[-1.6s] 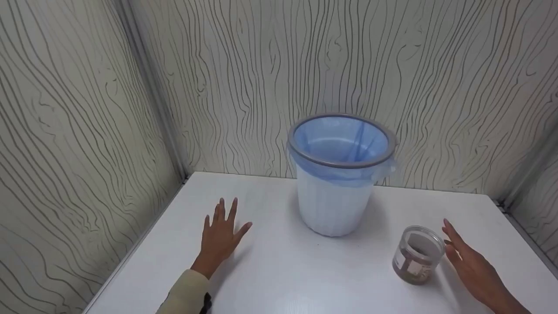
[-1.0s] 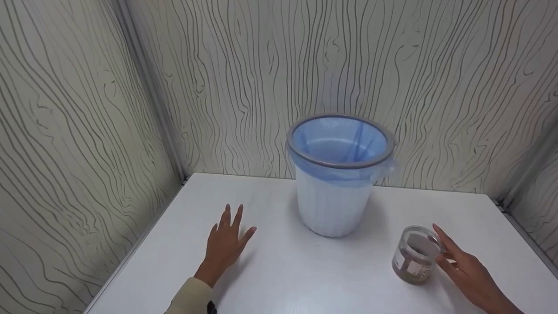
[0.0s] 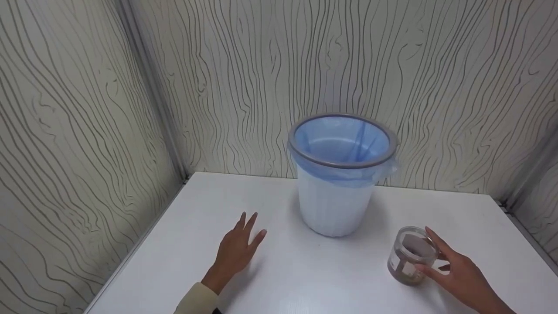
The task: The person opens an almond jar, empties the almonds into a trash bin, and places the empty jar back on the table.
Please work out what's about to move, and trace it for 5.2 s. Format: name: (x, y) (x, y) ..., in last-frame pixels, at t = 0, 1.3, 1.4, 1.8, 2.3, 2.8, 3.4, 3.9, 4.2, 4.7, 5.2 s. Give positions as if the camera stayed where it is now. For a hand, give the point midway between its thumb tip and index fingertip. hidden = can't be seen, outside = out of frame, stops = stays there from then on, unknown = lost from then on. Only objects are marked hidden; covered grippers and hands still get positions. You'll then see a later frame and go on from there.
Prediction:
clear almond jar with lid: (412, 256) (396, 259) (395, 259) (389, 260) (383, 260) (378, 258) (369, 255) (366, 257) (364, 257) (360, 257) (355, 257)
left hand: (267, 230) (280, 236) (281, 236) (287, 238) (297, 239) (304, 238) (318, 239) (335, 243) (343, 244) (356, 248) (360, 251)
right hand: (426, 253) (410, 257) (408, 257) (403, 257) (396, 256) (390, 254) (380, 252) (381, 253) (379, 253) (374, 255) (369, 255)

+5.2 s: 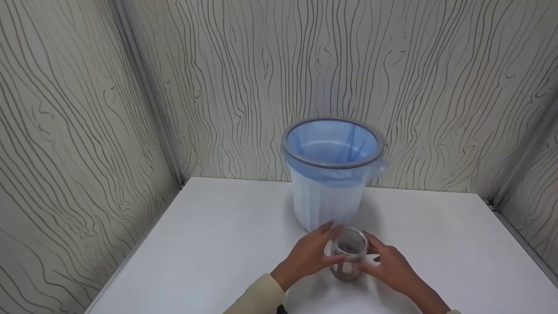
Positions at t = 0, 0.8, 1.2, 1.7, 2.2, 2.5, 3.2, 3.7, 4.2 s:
clear almond jar with lid: (348, 255) (344, 256) (343, 256) (342, 251) (342, 248) (344, 244) (345, 241) (346, 237) (344, 233)
left hand: (352, 248) (354, 254) (353, 253) (347, 245) (345, 241) (344, 237) (343, 232) (342, 229) (340, 224)
right hand: (361, 253) (356, 253) (355, 253) (355, 250) (356, 250) (356, 251) (354, 249) (354, 246) (351, 242)

